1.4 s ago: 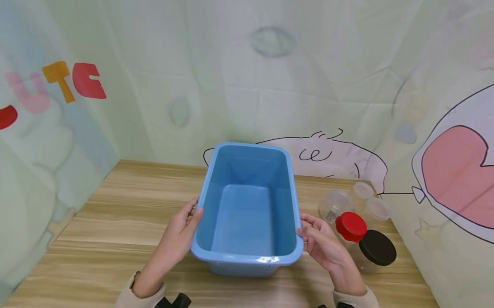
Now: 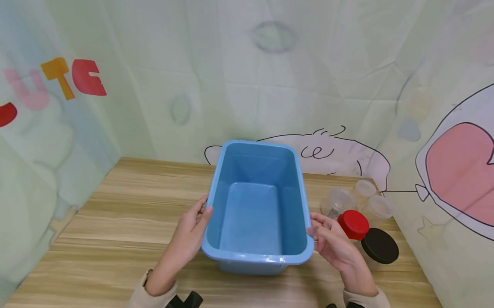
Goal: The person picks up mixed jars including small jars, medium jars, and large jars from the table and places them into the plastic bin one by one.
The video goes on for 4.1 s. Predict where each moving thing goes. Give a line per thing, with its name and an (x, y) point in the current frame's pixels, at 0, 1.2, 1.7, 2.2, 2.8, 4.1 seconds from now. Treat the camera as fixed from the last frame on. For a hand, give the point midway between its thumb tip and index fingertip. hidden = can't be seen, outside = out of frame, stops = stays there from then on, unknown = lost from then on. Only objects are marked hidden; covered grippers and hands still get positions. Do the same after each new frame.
right hand: (295, 221) (302, 222) (303, 222) (303, 223) (310, 221) (341, 215)

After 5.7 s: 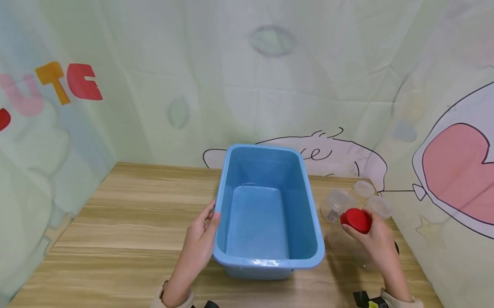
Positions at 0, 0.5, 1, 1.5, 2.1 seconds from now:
clear jar with red lid: (347, 232) (350, 227) (353, 219) (353, 210) (354, 202)
right hand: (343, 217) (347, 212) (350, 203) (352, 192) (356, 183)

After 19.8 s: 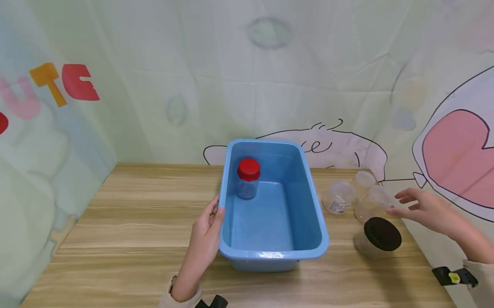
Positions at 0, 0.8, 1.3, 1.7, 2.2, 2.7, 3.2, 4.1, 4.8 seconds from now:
wide clear jar with black lid: (377, 238) (377, 238) (376, 238) (376, 238) (375, 237) (376, 237) (377, 236) (379, 232) (377, 225)
right hand: (378, 203) (372, 219) (367, 226) (364, 228) (363, 228) (363, 228) (365, 225) (367, 219) (363, 213)

